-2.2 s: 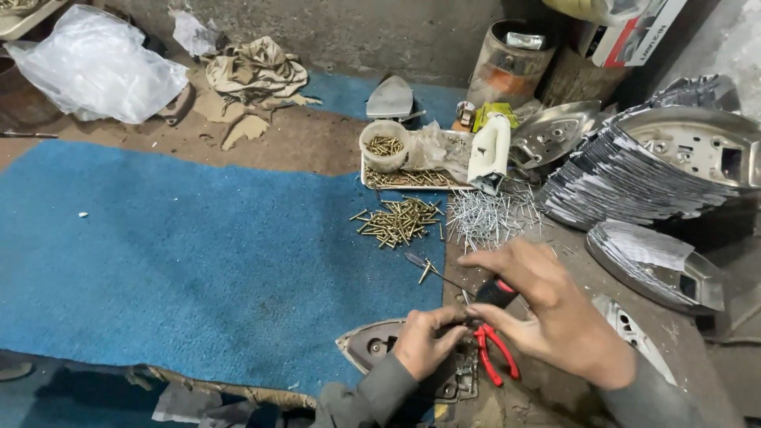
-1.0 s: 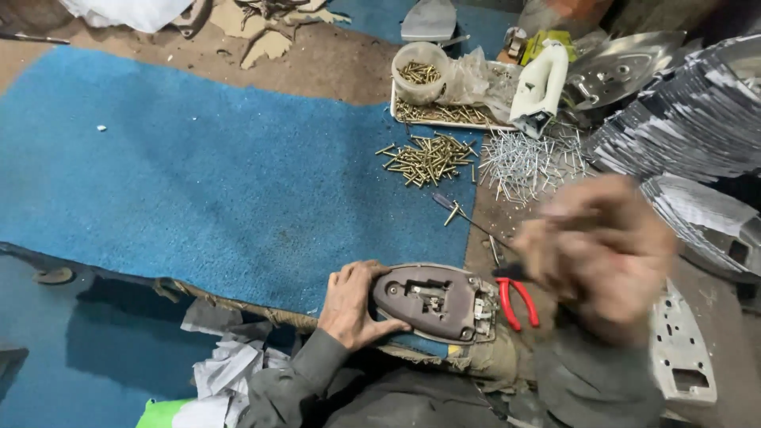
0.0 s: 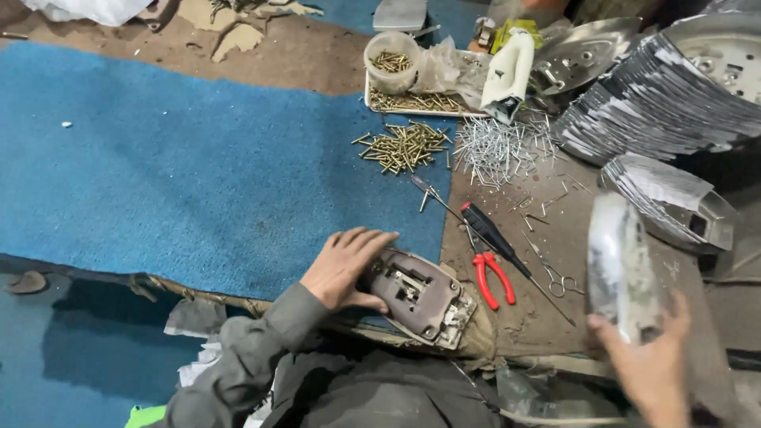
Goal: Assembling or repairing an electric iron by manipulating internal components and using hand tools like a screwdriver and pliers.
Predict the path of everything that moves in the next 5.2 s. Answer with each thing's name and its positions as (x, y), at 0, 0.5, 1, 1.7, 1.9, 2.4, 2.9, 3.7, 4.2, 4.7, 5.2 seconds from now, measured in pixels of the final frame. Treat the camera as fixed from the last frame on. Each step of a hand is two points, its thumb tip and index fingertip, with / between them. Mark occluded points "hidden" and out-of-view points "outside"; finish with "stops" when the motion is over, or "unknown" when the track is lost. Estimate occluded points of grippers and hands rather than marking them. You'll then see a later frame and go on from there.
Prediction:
iron soleplate assembly with brown weight: (416, 297) (401, 303) hidden hidden hidden (402, 267) (401, 300) (406, 341) stops
chrome iron cover shell: (623, 271) (413, 296) (404, 295) (398, 295) (398, 296) (505, 245) (541, 225) (445, 207) (397, 245) (409, 251) (411, 203)
left hand: (388, 315)/(395, 235) (373, 296)/(371, 241) (363, 290)/(362, 241) (352, 292)/(353, 247) (353, 297)/(354, 249) (396, 274)/(382, 196) (378, 349)/(426, 270) (406, 259)/(385, 210) (369, 221)/(370, 173) (378, 217)/(379, 170) (408, 206)/(369, 146)
right hand: (585, 327)/(667, 293) (422, 349)/(465, 270) (410, 346)/(453, 267) (414, 351)/(446, 273) (416, 351)/(454, 281) (487, 326)/(557, 270) (517, 258)/(551, 224) (451, 262)/(487, 205) (653, 207)/(650, 105) (490, 237)/(503, 139) (410, 290)/(482, 215)

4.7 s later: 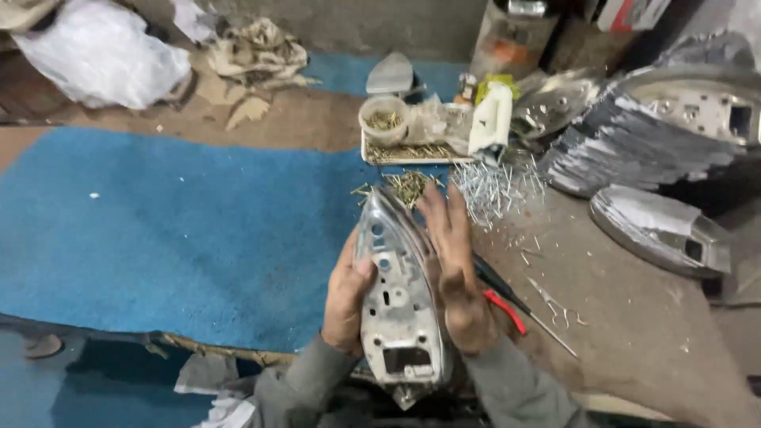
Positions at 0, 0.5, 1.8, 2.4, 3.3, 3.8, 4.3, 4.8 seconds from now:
iron soleplate assembly with brown weight: (407, 395) (407, 395) (405, 352) (389, 374) (399, 372) (420, 368) (457, 345) (444, 175)
chrome iron cover shell: (398, 295) (438, 250) (418, 356) (381, 384) (405, 378) (428, 359) (451, 278) (463, 174)
left hand: (372, 265)/(375, 223) (400, 254)/(366, 202) (364, 339)/(381, 281) (350, 344)/(367, 298) (385, 335)/(411, 328) (398, 371)/(413, 344) (423, 332)/(442, 339) (372, 200)/(373, 190)
right hand: (464, 280)/(474, 195) (409, 333)/(471, 259) (398, 400)/(445, 341) (440, 415)/(447, 413) (434, 410)/(447, 392) (473, 413)/(477, 404) unknown

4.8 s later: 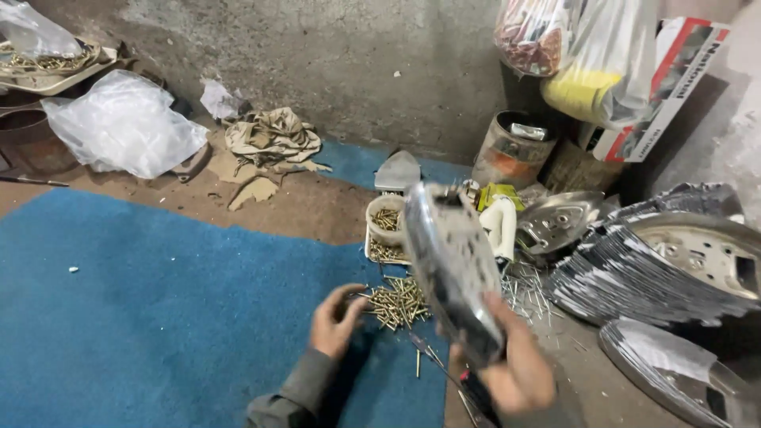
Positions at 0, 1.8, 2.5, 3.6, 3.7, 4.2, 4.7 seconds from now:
iron soleplate assembly with brown weight: (440, 276) (420, 141) (446, 169) stops
chrome iron cover shell: (458, 271) (431, 153) (446, 167) stops
bare gray iron soleplate: (398, 171) hidden outside hidden hidden (391, 416) (391, 416)
brown iron cover shell: hidden (402, 177) (402, 177) (399, 172) (398, 171) (363, 220) (305, 317)
brown cast weight plate: hidden (402, 175) (402, 175) (398, 164) (395, 163) (354, 210) (301, 310)
tan insulating sheet piece: hidden (406, 176) (406, 176) hidden hidden hidden (318, 320)
metal and white ceramic thermostat: hidden (413, 194) (413, 194) hidden hidden hidden (334, 345)
left hand: (364, 301)/(366, 290) (348, 312)/(330, 302) (360, 388)/(357, 356) (293, 296)/(279, 273) (294, 297)/(281, 275) (292, 299)/(275, 274) (267, 311)/(273, 301)
right hand: (489, 295)/(458, 294) (386, 118)/(413, 103) (452, 394)/(445, 377) (375, 167)/(405, 142) (377, 165)/(405, 138) (345, 236)/(356, 171) (309, 296)/(312, 286)

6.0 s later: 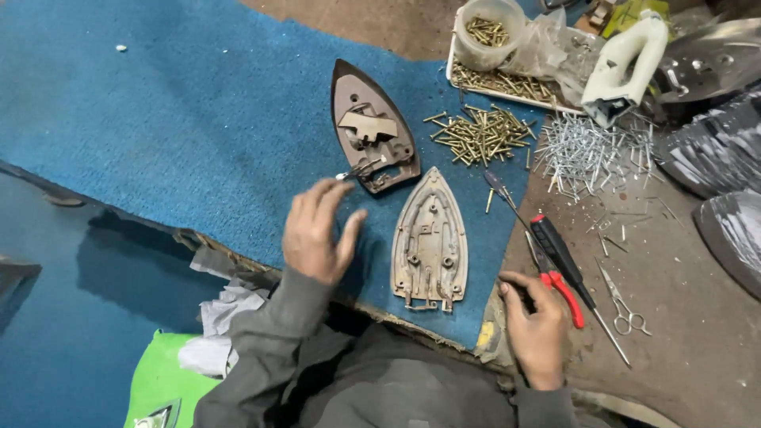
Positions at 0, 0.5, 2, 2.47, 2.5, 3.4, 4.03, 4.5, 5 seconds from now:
red-handled pliers: (554, 283) (571, 314) (476, 391) (467, 382) (469, 382) (465, 379) (463, 366) (461, 371) (466, 379)
metal and white ceramic thermostat: (357, 171) (341, 177) stops
left hand: (365, 218)/(352, 190) (456, 344)/(443, 291) (448, 302)/(432, 307) (458, 303)/(442, 304) (458, 301)/(442, 303) (436, 295)/(440, 289) (430, 290)/(443, 282) (453, 297)/(439, 299) (442, 288)/(445, 286)
right hand: (507, 285)/(503, 275) (562, 319)/(565, 296) (451, 378)/(450, 376) (447, 370)/(450, 369) (448, 370)/(450, 369) (448, 368)/(452, 350) (445, 356)/(448, 359) (442, 359)/(446, 345) (446, 368)/(456, 352)

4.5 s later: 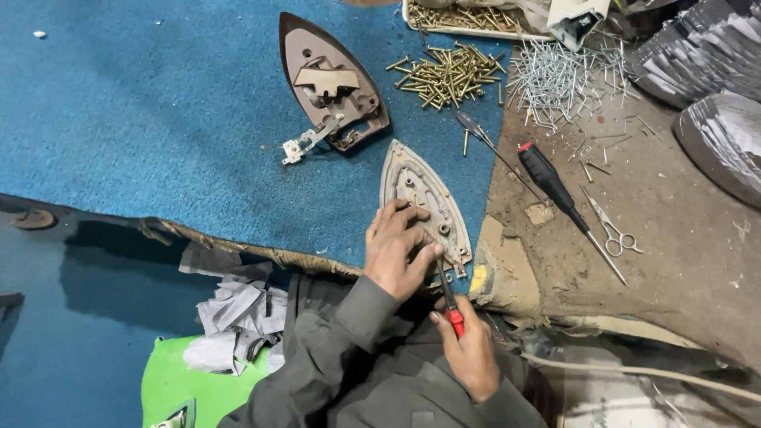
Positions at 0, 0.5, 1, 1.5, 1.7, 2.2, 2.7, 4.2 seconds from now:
red-handled pliers: (454, 316) (457, 321) (458, 315) (472, 314) (470, 316) (465, 326) (482, 336) (485, 216)
bare gray iron soleplate: (424, 210) (424, 215) (426, 210) (427, 211) (427, 212) (428, 211) (425, 216) (411, 244)
left hand: (440, 248)/(426, 253) (428, 241)/(431, 240) (438, 249)/(422, 252) (454, 252)/(436, 249) (452, 252)/(437, 251) (443, 292)/(436, 228) (421, 271)/(400, 208) (351, 135)/(350, 128)
right hand: (437, 312)/(440, 299) (443, 320)/(452, 305) (438, 314)/(446, 318) (458, 316)/(463, 307) (453, 314)/(452, 309) (452, 331)/(452, 313) (472, 341)/(464, 321) (476, 223)/(489, 199)

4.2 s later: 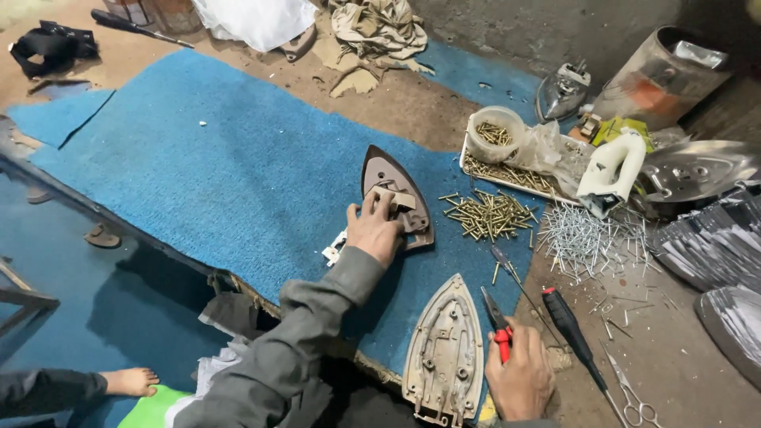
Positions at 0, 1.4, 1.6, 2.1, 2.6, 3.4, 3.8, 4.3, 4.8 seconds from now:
red-handled pliers: (503, 336) (486, 333) stops
brown cast weight plate: (396, 196) (396, 196) (396, 196) (383, 193) (468, 193) (468, 208) stops
tan insulating sheet piece: (397, 199) (432, 220) (459, 253) (462, 257) stops
small metal contact strip: hidden (366, 307) (374, 302) (380, 300) (374, 286) (378, 284) (416, 314) (436, 335) hidden
small screw: hidden hidden hidden hidden hidden (376, 204) (428, 307) (439, 332) hidden
left hand: (400, 238)/(400, 232) (358, 300)/(348, 300) (382, 307)/(373, 301) (389, 306)/(384, 297) (377, 298)/(377, 294) (370, 289)/(372, 276) (412, 319)/(413, 308) (440, 361)/(439, 354) (432, 359)/(433, 340)
right hand: (494, 342)/(509, 322) (450, 221)/(441, 212) (459, 241)/(458, 225) (385, 219)/(381, 194) (506, 192)/(507, 186) (379, 216)/(380, 211) (431, 308)/(429, 300) (443, 336)/(442, 328) (437, 336)/(440, 333)

